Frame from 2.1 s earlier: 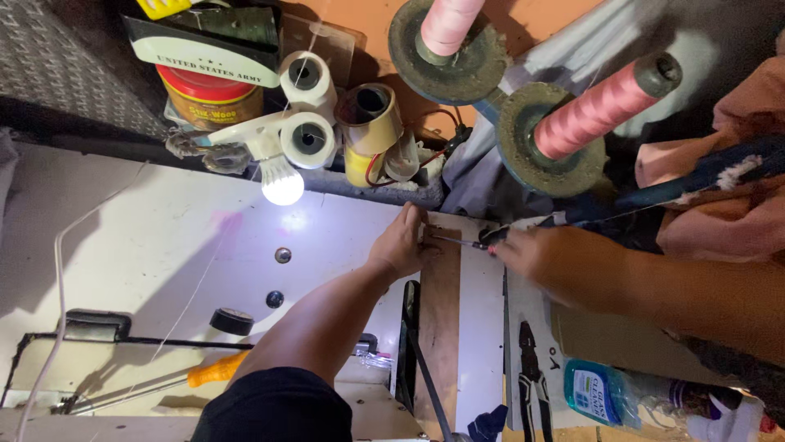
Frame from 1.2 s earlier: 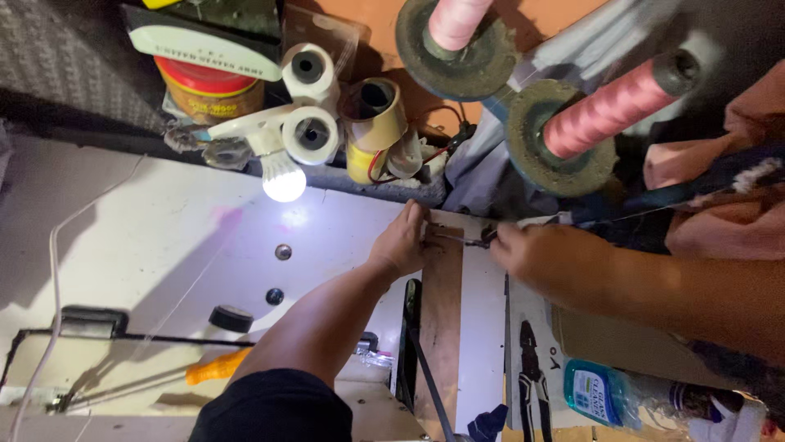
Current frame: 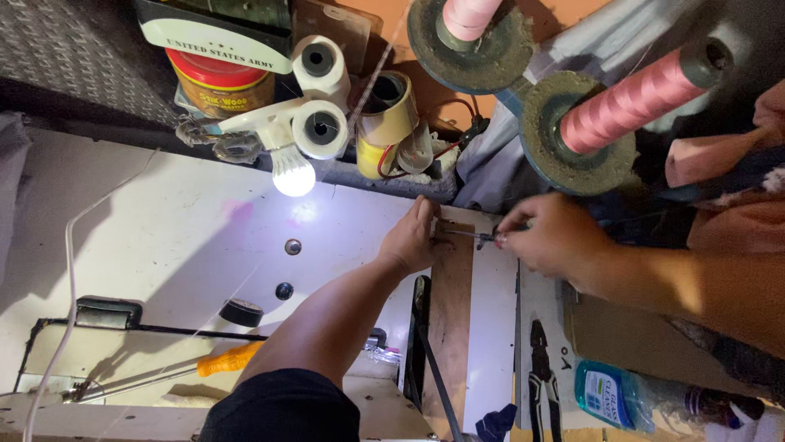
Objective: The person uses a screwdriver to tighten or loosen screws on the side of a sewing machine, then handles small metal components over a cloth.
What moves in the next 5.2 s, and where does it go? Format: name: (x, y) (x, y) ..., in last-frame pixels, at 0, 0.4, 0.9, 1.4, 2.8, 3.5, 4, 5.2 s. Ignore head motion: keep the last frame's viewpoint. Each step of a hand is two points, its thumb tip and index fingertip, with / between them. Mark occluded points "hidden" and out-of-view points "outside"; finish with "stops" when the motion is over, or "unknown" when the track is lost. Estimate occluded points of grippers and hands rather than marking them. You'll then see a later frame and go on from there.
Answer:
red-handled screwdriver: (498, 238) (504, 241) (503, 240) (510, 242) (500, 244) (491, 245) (489, 255) (492, 245)
right hand: (502, 244)/(502, 232) (523, 274)/(522, 256) (513, 258)/(517, 238) (522, 262)/(520, 227) (500, 246)/(513, 242) (495, 258)/(503, 243) (518, 279)/(507, 260) (530, 271)/(509, 244)

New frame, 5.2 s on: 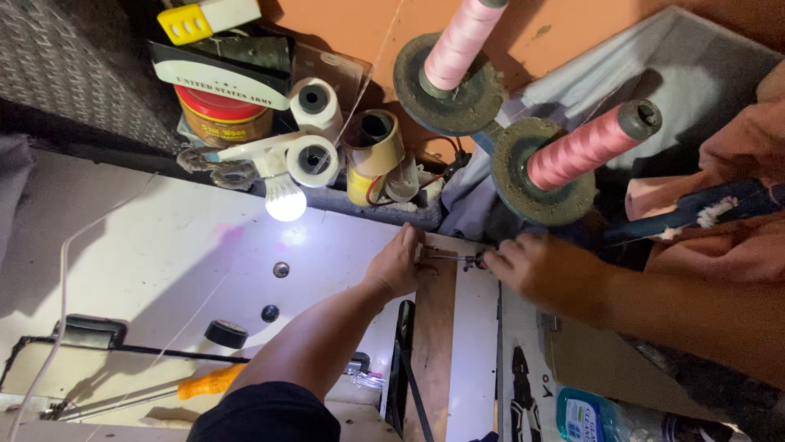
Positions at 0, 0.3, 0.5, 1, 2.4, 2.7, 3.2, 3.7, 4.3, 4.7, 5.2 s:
right hand: (517, 286)/(497, 259) (508, 276)/(505, 258) (512, 284)/(501, 262) (521, 299)/(501, 278) (525, 288)/(499, 263) (505, 285)/(502, 262) (497, 279)/(497, 271) (521, 287)/(504, 258) (505, 286)/(496, 269) (500, 290)/(489, 267) (494, 274)/(491, 266)

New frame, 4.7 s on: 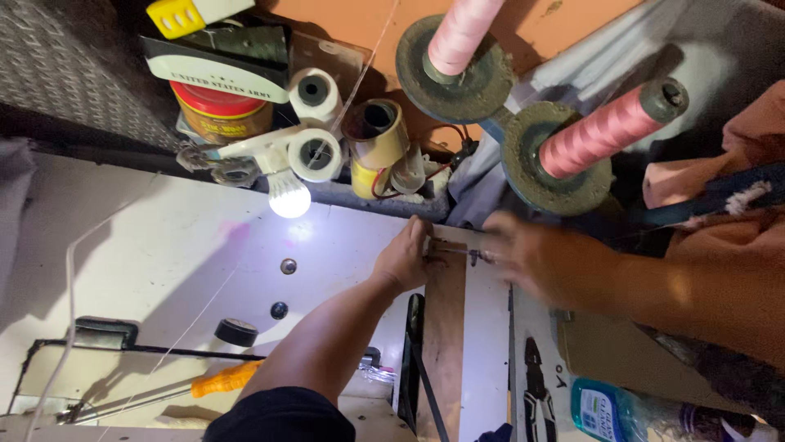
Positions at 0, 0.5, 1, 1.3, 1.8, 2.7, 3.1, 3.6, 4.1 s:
red-handled screwdriver: (483, 255) (500, 261) (491, 259) (484, 260) (494, 259) (485, 257) (492, 262) (491, 251) (480, 248)
right hand: (507, 280)/(495, 258) (501, 265)/(498, 257) (484, 263)/(495, 262) (516, 280)/(492, 262) (502, 268)/(501, 245) (517, 284)/(509, 267) (498, 273)/(500, 255) (500, 261)/(495, 238) (518, 272)/(490, 247)

